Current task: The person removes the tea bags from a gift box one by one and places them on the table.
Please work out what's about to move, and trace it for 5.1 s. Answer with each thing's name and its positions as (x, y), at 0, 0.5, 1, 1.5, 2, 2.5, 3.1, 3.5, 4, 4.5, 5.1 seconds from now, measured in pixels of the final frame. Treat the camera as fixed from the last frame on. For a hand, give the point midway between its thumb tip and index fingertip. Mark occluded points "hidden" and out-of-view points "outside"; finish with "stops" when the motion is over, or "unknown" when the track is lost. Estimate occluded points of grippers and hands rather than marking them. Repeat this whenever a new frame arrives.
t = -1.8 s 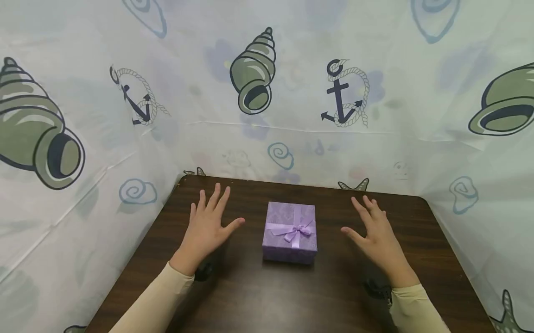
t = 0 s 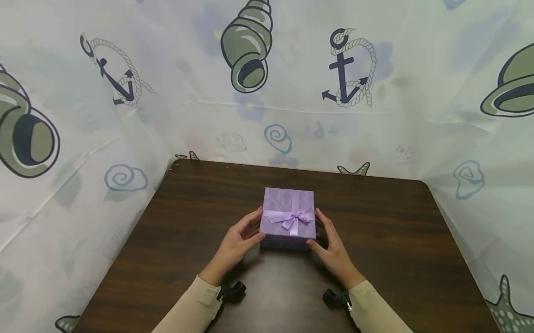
purple gift box lid with bow: (288, 214) (289, 208) (289, 208) (290, 206) (290, 205) (290, 203) (284, 199) (270, 201) (245, 199) (224, 197) (214, 201)
left hand: (257, 222) (258, 219) (258, 220) (259, 220) (259, 220) (258, 220) (249, 216) (233, 218) (206, 212) (187, 207) (179, 206)
right hand: (305, 225) (305, 223) (306, 222) (306, 222) (307, 222) (307, 219) (304, 216) (287, 219) (263, 219) (245, 220) (231, 233)

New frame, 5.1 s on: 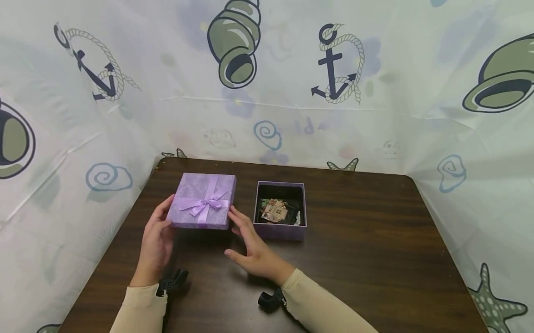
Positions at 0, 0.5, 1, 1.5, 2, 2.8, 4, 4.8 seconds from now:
purple gift box lid with bow: (203, 200) (206, 206) (210, 208) (211, 203) (212, 203) stops
left hand: (166, 206) (172, 208) (179, 208) (181, 209) (183, 210) (185, 211) (180, 207) (198, 203)
right hand: (220, 233) (221, 236) (223, 236) (223, 235) (223, 235) (219, 240) (221, 243) (265, 204)

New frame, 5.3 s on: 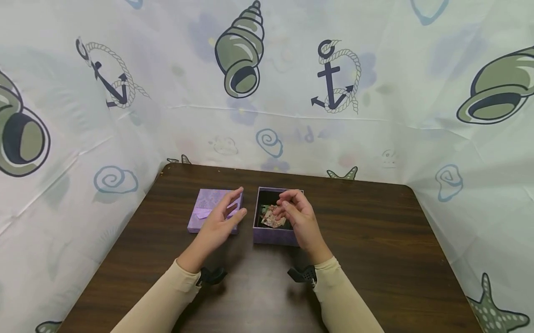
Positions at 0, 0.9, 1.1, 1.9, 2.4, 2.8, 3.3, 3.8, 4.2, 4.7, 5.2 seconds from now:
beige and black tea bag: (275, 218) (275, 218) (275, 218) (275, 218) (275, 218) (275, 218) (275, 218) (278, 220) (277, 221) (275, 209) (280, 201)
left hand: (239, 199) (263, 208) stops
right hand: (274, 199) (275, 195) (275, 195) (261, 197) (260, 197) (259, 201) (259, 209) (262, 213) (265, 217) (270, 197) (271, 191)

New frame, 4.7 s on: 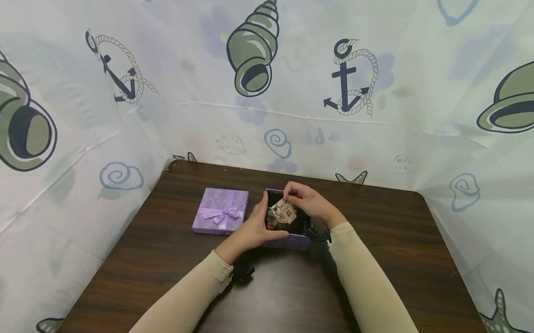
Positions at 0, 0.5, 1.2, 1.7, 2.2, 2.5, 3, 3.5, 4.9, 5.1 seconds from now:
beige and black tea bag: (285, 214) (291, 206) (330, 213) (349, 219) (346, 215) (338, 220) (330, 220) (330, 218) (330, 206) (331, 206)
right hand: (278, 199) (279, 194) (323, 189) (346, 204) (346, 204) (335, 211) (320, 218) (317, 218) (318, 213) (318, 213)

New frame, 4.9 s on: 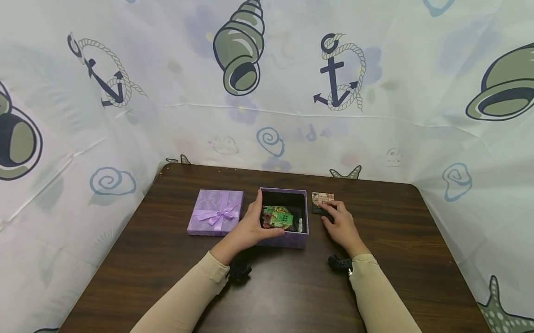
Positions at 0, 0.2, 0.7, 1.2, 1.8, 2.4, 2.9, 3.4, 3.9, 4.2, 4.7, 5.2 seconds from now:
right hand: (313, 210) (313, 210) (318, 209) (330, 205) (320, 196) (283, 190) (266, 204) (268, 212) (269, 218) stops

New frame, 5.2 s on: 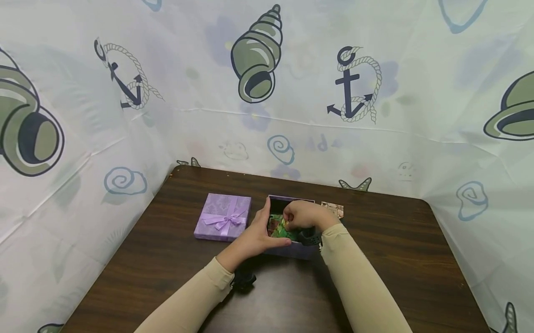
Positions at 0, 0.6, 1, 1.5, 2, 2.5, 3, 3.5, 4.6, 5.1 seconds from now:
green and black tea bag: (286, 229) (282, 219) (283, 214) (290, 205) (303, 199) (328, 196) (351, 199) (367, 209) (364, 216) (364, 217)
right hand: (280, 227) (277, 215) (277, 209) (285, 204) (298, 197) (326, 200) (348, 205) (364, 214) stops

